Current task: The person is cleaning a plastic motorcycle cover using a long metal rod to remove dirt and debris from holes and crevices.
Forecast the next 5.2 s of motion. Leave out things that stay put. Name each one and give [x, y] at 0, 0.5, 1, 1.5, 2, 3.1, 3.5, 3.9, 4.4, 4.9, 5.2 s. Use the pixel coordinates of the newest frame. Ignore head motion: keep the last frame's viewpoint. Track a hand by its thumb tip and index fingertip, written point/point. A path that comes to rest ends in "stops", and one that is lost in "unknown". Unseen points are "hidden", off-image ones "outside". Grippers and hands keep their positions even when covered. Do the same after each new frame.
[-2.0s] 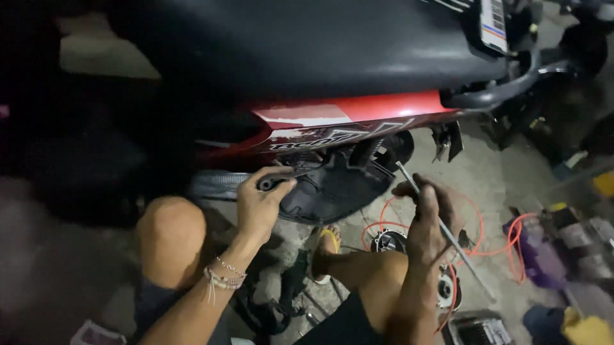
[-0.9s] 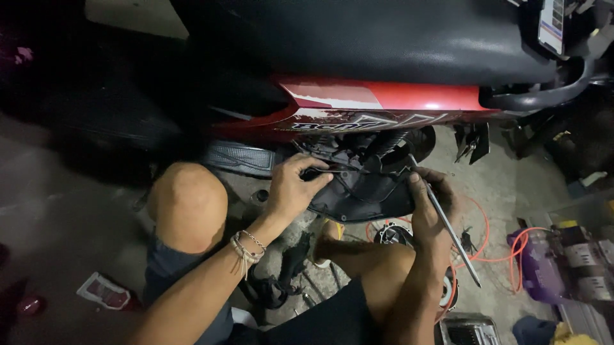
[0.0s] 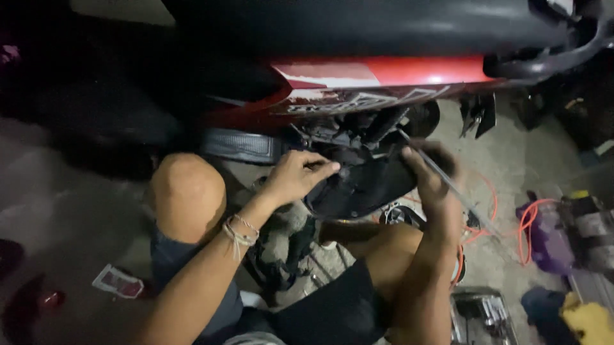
black plastic motorcycle cover: [363, 187] [376, 169] [305, 99] [298, 100] [312, 125] [286, 135] [279, 112] [285, 100] [292, 94] [310, 94] [311, 93]
long metal rod: [449, 184] [457, 118] [386, 187] [391, 171] [374, 167] [370, 174] [400, 176] [390, 174] [372, 174] [358, 168] [364, 168]
left hand: [337, 168]/[332, 168] [343, 185]/[351, 170] [312, 137]/[298, 125] [315, 139]/[295, 122] [318, 144]/[297, 126] [286, 158]/[299, 139] [309, 139]/[299, 152] [313, 132]/[296, 149] [311, 130]/[279, 117] [319, 138]/[299, 123] [319, 139]/[300, 125]
right hand: [402, 147]/[410, 143] [424, 66]/[413, 77] [352, 157]/[356, 142] [371, 128]/[381, 124] [351, 127]/[361, 117] [346, 147]/[353, 137] [369, 131]/[376, 129] [361, 130]/[363, 117] [339, 143]/[351, 117] [341, 138]/[355, 121] [350, 136]/[353, 124]

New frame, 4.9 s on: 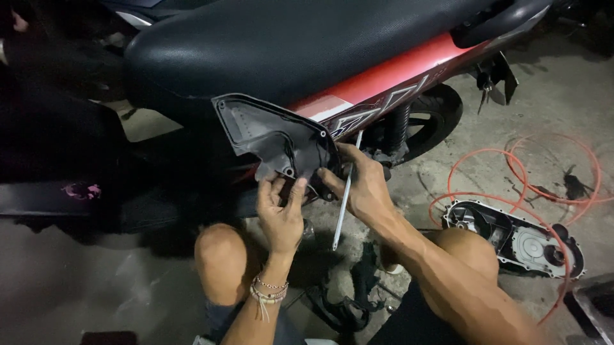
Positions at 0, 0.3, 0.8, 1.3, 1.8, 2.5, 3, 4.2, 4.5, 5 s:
black plastic motorcycle cover: [278, 144] [278, 142] [277, 141] [276, 142] [292, 144] [316, 167] [262, 143] [271, 144] [269, 155] [286, 159]
long metal rod: [347, 192] [353, 191] [360, 189] [365, 188] [361, 188] [365, 201] [379, 187] [363, 193] [360, 198] [398, 191]
left hand: [302, 177]/[282, 170] [300, 179]/[282, 172] [300, 179]/[280, 173] [297, 178]/[279, 175] [312, 180]/[293, 170] [311, 184]/[296, 179] [292, 178]/[271, 177] [289, 178]/[281, 175] [291, 171]/[281, 175] [293, 179]/[285, 183]
right hand: [318, 171]/[330, 149] [325, 167]/[329, 153] [329, 167]/[329, 154] [336, 166]/[333, 153] [339, 167]/[341, 164] [325, 174]/[333, 177] [318, 171]/[326, 140] [321, 167]/[324, 163] [324, 170]/[325, 162] [354, 148]/[349, 138]

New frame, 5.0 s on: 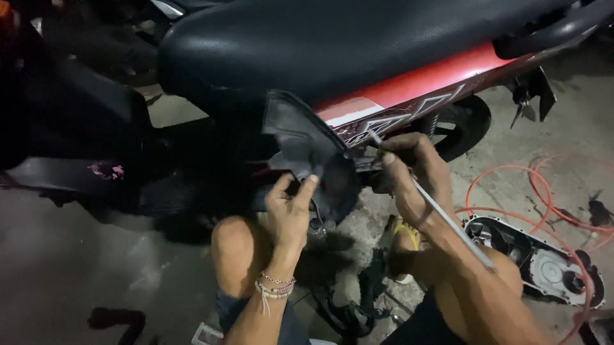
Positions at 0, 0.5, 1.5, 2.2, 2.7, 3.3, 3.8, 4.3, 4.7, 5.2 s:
black plastic motorcycle cover: [312, 158] [347, 174] [362, 178] [359, 176] [352, 172] [346, 173] [352, 179] [354, 184] [351, 182] [347, 183]
long metal rod: [430, 200] [452, 188] [433, 188] [430, 187] [448, 198] [428, 203] [426, 207] [453, 184] [457, 170] [451, 154]
left hand: [317, 178]/[308, 181] [337, 187]/[331, 183] [353, 201]/[345, 187] [348, 202]/[341, 191] [338, 197]/[325, 184] [334, 198]/[327, 184] [340, 193]/[329, 184] [339, 196]/[329, 186] [337, 195]/[330, 186] [333, 195]/[327, 186]
right hand: [387, 152]/[382, 142] [388, 163]/[388, 154] [385, 160]/[389, 151] [382, 156]/[386, 151] [385, 178]/[390, 174] [360, 188]/[372, 185] [363, 188]/[369, 187] [386, 163]/[389, 150] [392, 166]/[392, 156] [390, 160]/[395, 142]

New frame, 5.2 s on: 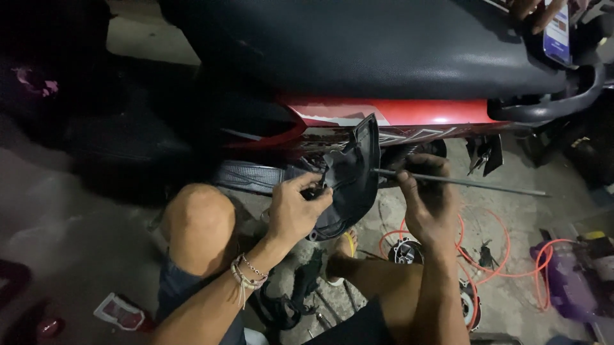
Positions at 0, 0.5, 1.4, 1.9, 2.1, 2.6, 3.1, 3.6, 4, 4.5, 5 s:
black plastic motorcycle cover: [349, 182] [348, 182] [348, 178] [349, 178] [348, 178] [349, 179] [356, 185] [357, 181] [364, 179] [368, 168] [363, 168]
long metal rod: [460, 183] [438, 187] [428, 185] [438, 192] [432, 188] [420, 187] [452, 191] [471, 210] [424, 209] [415, 204] [411, 202]
left hand: [333, 190]/[325, 179] [332, 190]/[323, 178] [334, 188]/[323, 177] [337, 187]/[326, 180] [334, 188]/[325, 182] [338, 188]/[327, 182] [343, 191]/[334, 186] [338, 188]/[331, 179] [341, 182]/[340, 180] [344, 198]/[340, 191] [340, 190]/[337, 196]
right hand: [403, 172]/[412, 158] [375, 171]/[379, 163] [366, 178]/[370, 172] [374, 176]/[376, 170] [369, 180]/[373, 171] [360, 179]/[363, 172] [384, 178]/[385, 172] [455, 177]/[433, 171] [385, 181]/[402, 181] [388, 174]/[403, 179] [384, 173]/[397, 177]

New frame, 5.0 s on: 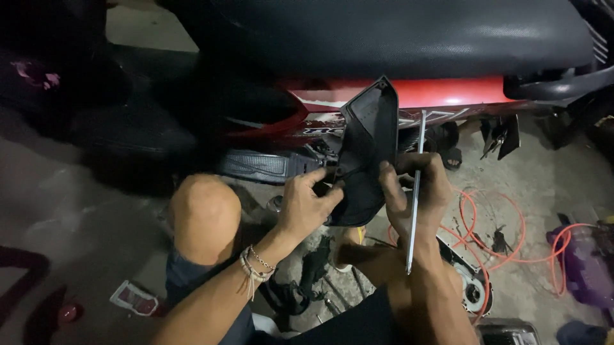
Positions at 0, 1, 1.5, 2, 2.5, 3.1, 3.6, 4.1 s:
black plastic motorcycle cover: [366, 157] [366, 158] [366, 155] [357, 147] [362, 147] [362, 147] [376, 152] [339, 148]
long metal rod: [416, 192] [422, 191] [424, 190] [450, 215] [415, 229] [409, 224] [420, 229] [434, 213]
left hand: [342, 180]/[339, 186] [351, 182]/[346, 180] [343, 176]/[336, 171] [324, 166]/[319, 159] [324, 169]/[320, 164] [329, 173]/[323, 165] [350, 183]/[341, 175] [343, 178]/[320, 176]
right hand: [387, 162]/[402, 166] [389, 160]/[404, 164] [392, 157]/[408, 161] [427, 166]/[434, 144] [358, 187]/[369, 177] [353, 177]/[362, 173] [366, 174]/[371, 174] [397, 156]/[400, 151]

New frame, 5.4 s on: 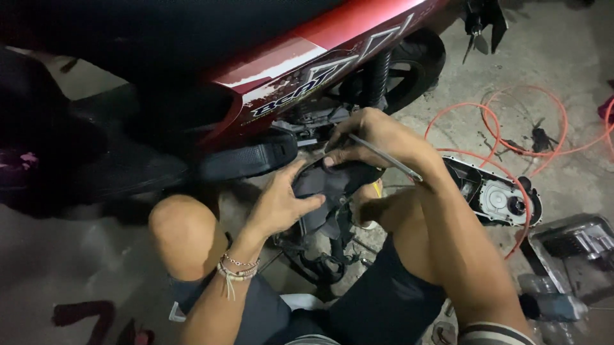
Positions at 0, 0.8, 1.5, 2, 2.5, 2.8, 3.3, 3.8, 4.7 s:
black plastic motorcycle cover: [326, 187] [302, 145] [305, 178] [321, 171] [317, 166] [320, 167] [311, 153] [302, 153] [301, 157]
long metal rod: [386, 157] [434, 137] [429, 180] [407, 186] [407, 185] [406, 183] [443, 191] [403, 186] [393, 179]
left hand: [322, 199]/[306, 161] [297, 161]/[263, 120] [289, 177]/[310, 130] [309, 179]/[321, 118] [311, 178]/[318, 124] [319, 177]/[318, 127] [306, 164]/[303, 116] [299, 168]/[296, 121] [295, 166]/[296, 122]
right hand: [322, 161]/[329, 152] [400, 73]/[383, 52] [390, 133]/[368, 150] [364, 142]/[363, 175] [352, 142]/[353, 173] [351, 141]/[352, 169] [388, 136]/[386, 140] [334, 174]/[348, 168] [327, 171]/[340, 173]

